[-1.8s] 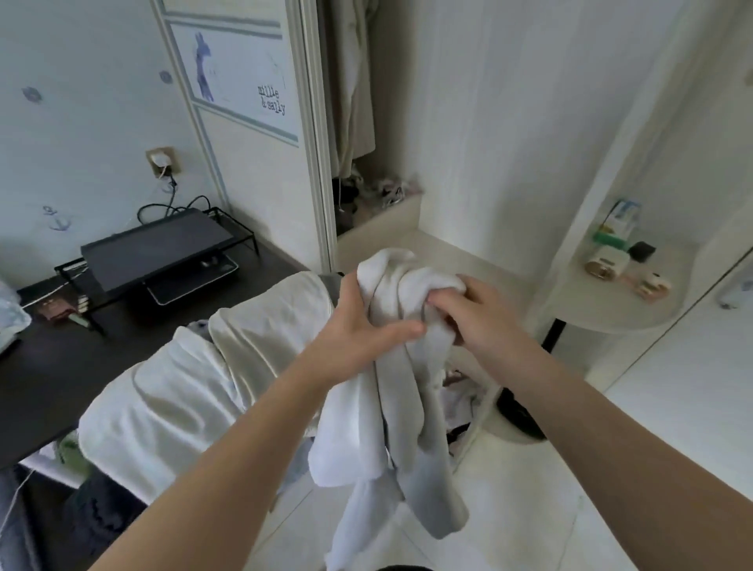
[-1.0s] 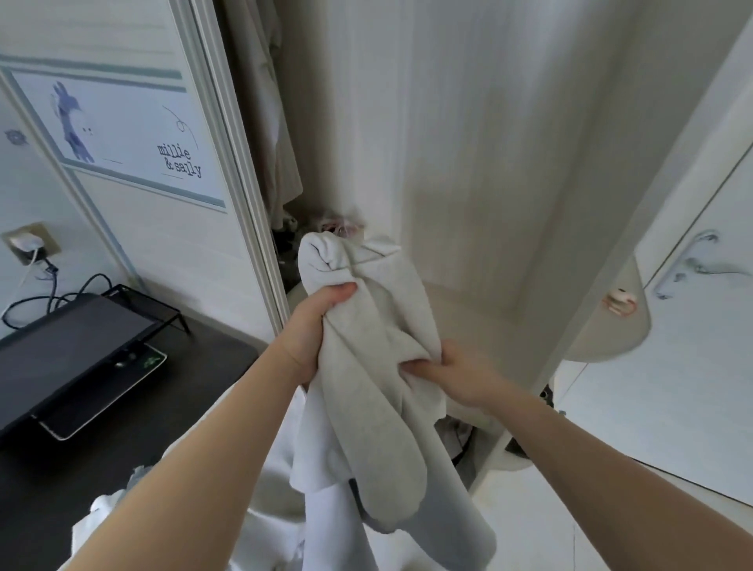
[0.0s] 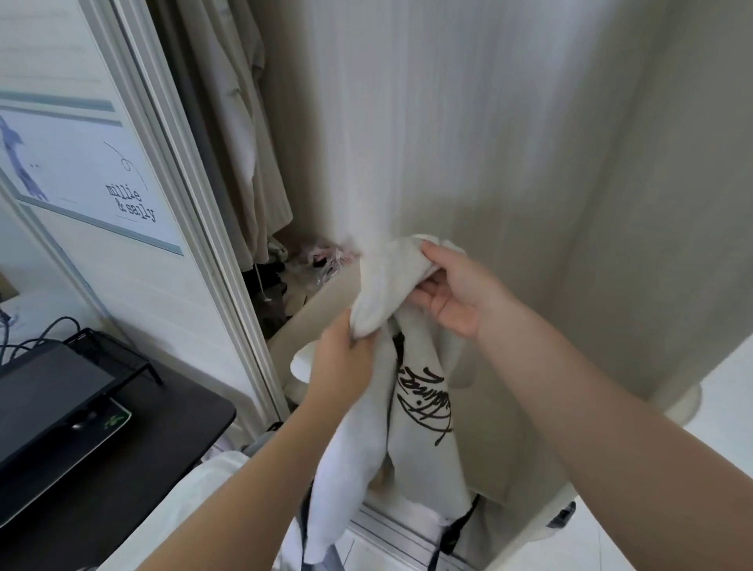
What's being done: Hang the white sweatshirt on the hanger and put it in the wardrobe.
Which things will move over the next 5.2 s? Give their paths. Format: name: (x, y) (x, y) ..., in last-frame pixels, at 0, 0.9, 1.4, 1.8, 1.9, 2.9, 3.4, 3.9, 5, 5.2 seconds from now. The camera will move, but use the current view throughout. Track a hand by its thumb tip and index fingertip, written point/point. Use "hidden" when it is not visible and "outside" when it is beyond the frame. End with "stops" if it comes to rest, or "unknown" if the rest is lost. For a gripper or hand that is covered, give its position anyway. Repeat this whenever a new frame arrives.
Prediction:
white sweatshirt: (388, 406) (370, 409) (403, 404) (376, 409) (377, 413) (415, 293) (398, 125) outside outside outside
left hand: (370, 324)/(371, 323) (286, 277)/(262, 274) (378, 295)/(384, 305) (372, 238)/(375, 257) (376, 239)/(378, 259) (316, 235)/(319, 253) outside outside outside outside
right hand: (417, 247)/(408, 251) (429, 310)/(421, 316) (420, 259)/(416, 266) (382, 347)/(417, 301) (372, 336)/(403, 304) outside/(468, 13) outside outside outside unknown

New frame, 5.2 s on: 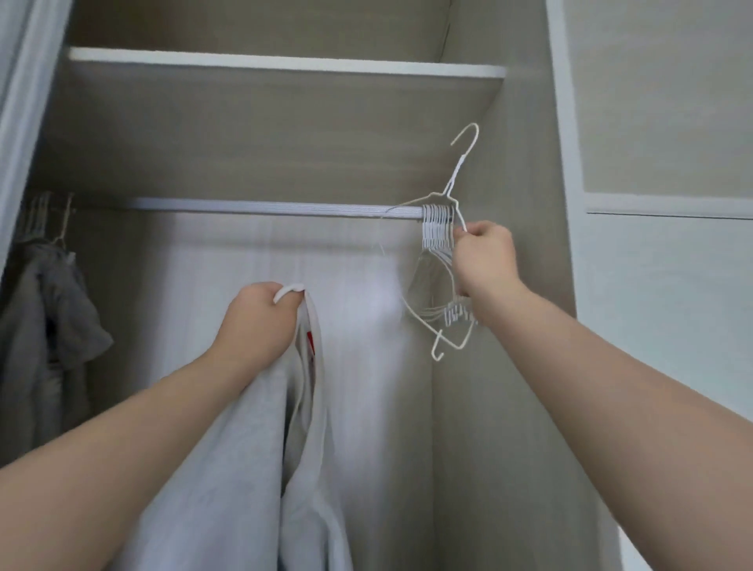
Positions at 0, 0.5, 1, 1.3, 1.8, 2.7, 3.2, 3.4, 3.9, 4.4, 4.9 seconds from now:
white sweatshirt: (253, 471) outside hidden hidden hidden hidden hidden hidden hidden hidden hidden
white wire hanger: (435, 235) (623, 391) hidden hidden hidden hidden hidden hidden hidden hidden hidden
left hand: (295, 285)/(282, 318) (387, 356)/(382, 460) unknown
right hand: (461, 232)/(451, 237) (646, 283)/(661, 302) unknown

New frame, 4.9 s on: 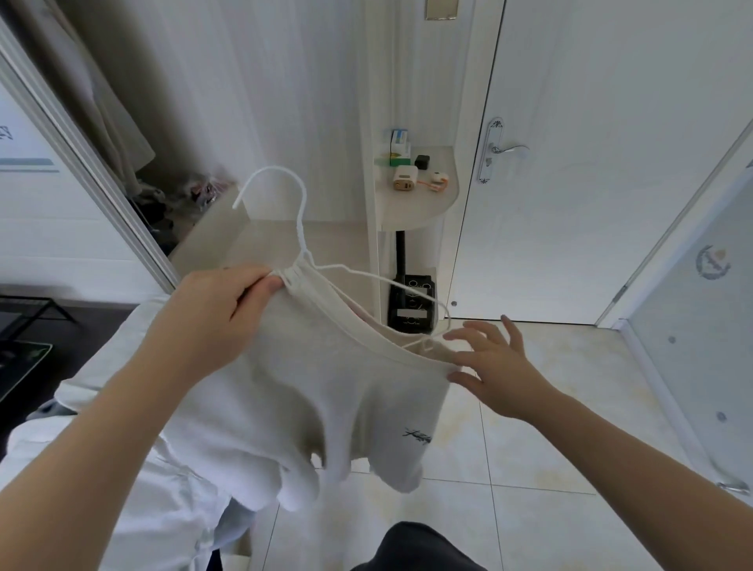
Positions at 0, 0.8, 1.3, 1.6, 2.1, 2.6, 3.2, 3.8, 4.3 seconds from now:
white sweatshirt: (318, 394) (382, 407) (400, 399) (391, 404) (389, 402) (384, 403) (391, 437) (346, 388) (325, 351)
white wire hanger: (315, 283) (387, 295) (443, 286) (438, 281) (434, 278) (417, 292) (403, 300) (341, 240) (294, 195)
left hand: (272, 278)/(255, 303) (356, 303)/(355, 312) (280, 290)/(297, 270) (277, 286)/(283, 283) (264, 307)/(259, 292) (289, 297)/(301, 322) (303, 309)/(303, 322) (222, 273)/(230, 273) (181, 252)/(199, 253)
right hand: (450, 375)/(446, 368) (397, 275)/(398, 294) (461, 274)/(467, 301) (451, 257)/(473, 290) (454, 253)/(472, 285) (435, 269)/(454, 300) (409, 271)/(428, 303) (485, 337)/(477, 336) (468, 273)/(462, 280)

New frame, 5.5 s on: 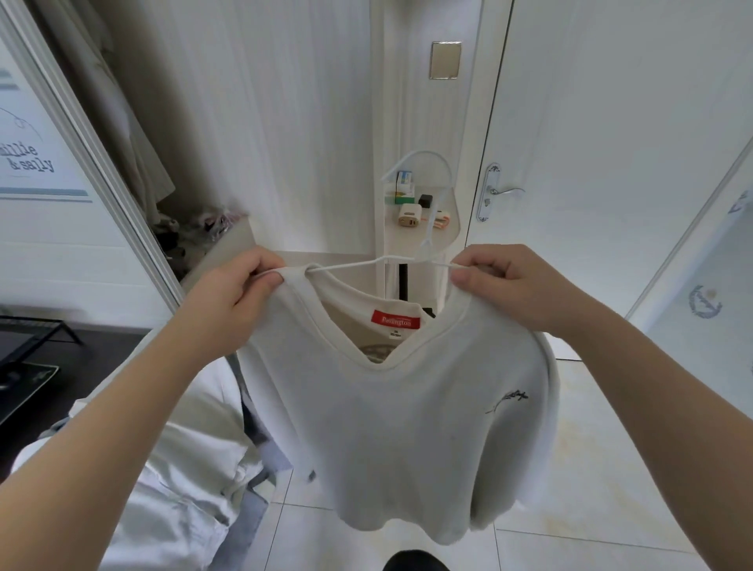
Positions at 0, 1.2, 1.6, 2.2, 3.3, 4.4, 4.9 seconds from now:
white sweatshirt: (394, 412) (379, 423) (360, 400) (351, 359) (348, 340) (297, 123) (224, 20)
white wire hanger: (406, 265) (378, 273) (365, 252) (353, 184) (354, 163) outside outside
left hand: (277, 275)/(286, 280) (264, 309)/(260, 307) (248, 275)/(255, 278) (237, 200)/(246, 205) (235, 183)/(240, 189) (355, 109)/(308, 110) outside
right hand: (450, 272)/(450, 289) (437, 277)/(438, 296) (465, 291)/(454, 284) (467, 277)/(464, 276) (454, 229)/(464, 239) outside outside

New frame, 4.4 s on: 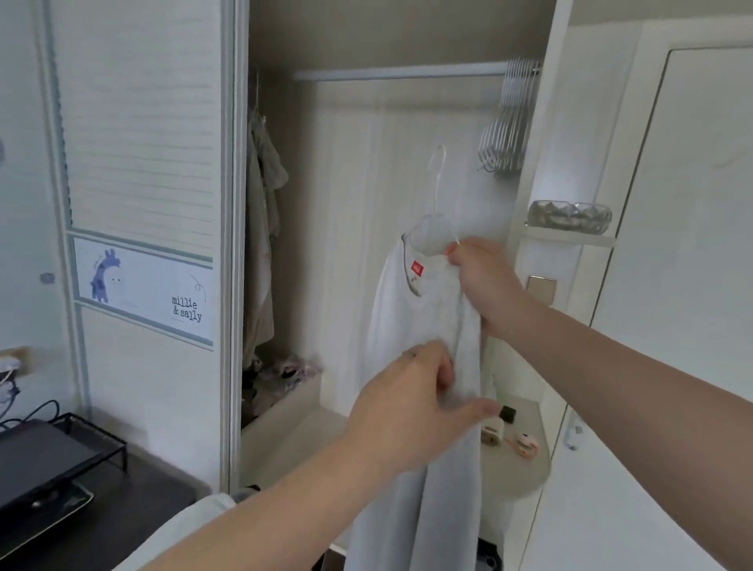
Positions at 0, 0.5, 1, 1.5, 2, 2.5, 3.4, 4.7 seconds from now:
white sweatshirt: (424, 377) (379, 271) (365, 207) (375, 197) (361, 213) (338, 222) (285, 205) (280, 247)
white wire hanger: (433, 221) (409, 118) (405, 73) (406, 95) (386, 118) (366, 112) (284, 121) (277, 126)
left hand: (493, 402)/(445, 387) (387, 228)/(379, 229) (366, 160)/(360, 162) (367, 167)/(365, 164) (352, 182)/(349, 181) (342, 192)/(337, 167) (274, 201)/(283, 171) (231, 275)/(222, 256)
right hand: (449, 257)/(443, 260) (412, 126)/(408, 130) (407, 77)/(400, 80) (404, 105)/(400, 104) (378, 122)/(381, 130) (352, 133)/(350, 147) (281, 135)/(284, 144) (257, 164)/(255, 142)

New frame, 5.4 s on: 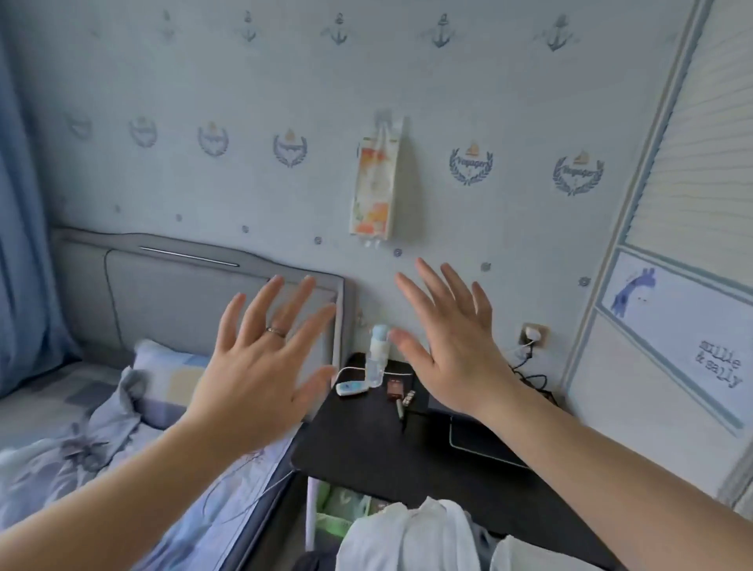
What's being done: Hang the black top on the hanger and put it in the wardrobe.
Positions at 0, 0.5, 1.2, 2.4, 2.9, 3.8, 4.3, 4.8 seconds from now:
left hand: (327, 368)/(323, 315) outside unknown
right hand: (398, 326)/(399, 275) outside outside unknown

